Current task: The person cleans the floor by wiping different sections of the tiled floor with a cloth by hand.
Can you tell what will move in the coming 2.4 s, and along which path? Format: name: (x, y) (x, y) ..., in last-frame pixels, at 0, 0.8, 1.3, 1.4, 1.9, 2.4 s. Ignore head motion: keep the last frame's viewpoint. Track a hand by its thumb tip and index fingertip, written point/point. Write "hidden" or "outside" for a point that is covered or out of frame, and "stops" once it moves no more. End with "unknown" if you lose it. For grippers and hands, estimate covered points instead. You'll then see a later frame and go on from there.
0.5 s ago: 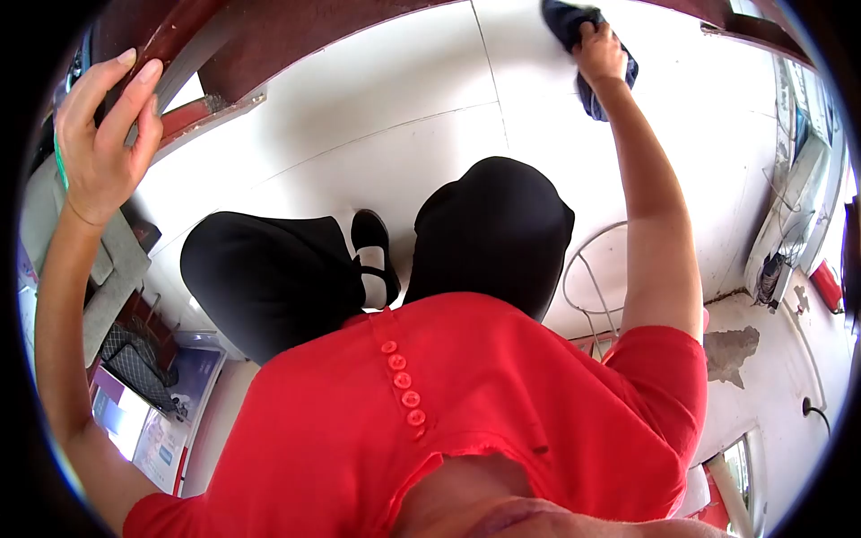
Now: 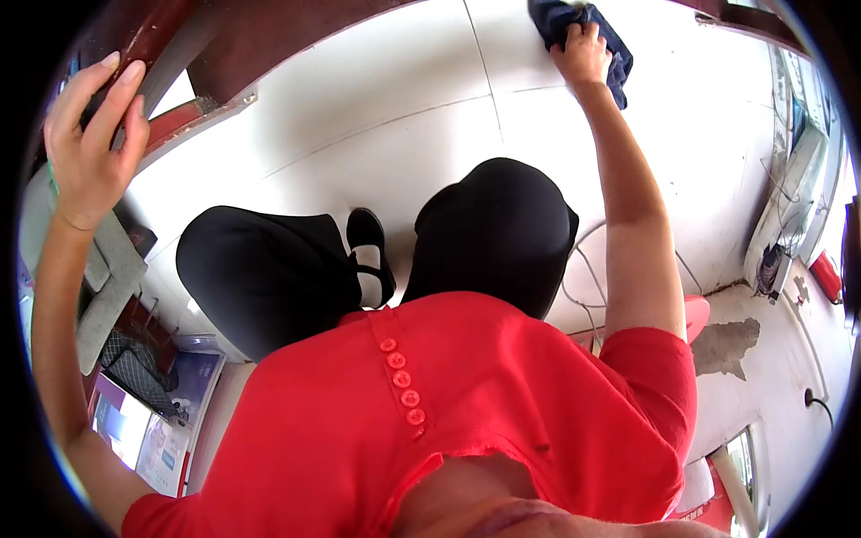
dark blue cloth: (584, 40) (447, 121) (675, 96) (616, 64) (453, 90) (661, 101)
left hand: (117, 96)/(131, 64) (109, 103)/(114, 71) stops
right hand: (557, 44)/(572, 29) (446, 145)/(429, 135) (672, 89)/(681, 79) (609, 85)/(617, 68) (427, 129)/(408, 111) (658, 103)/(665, 85)

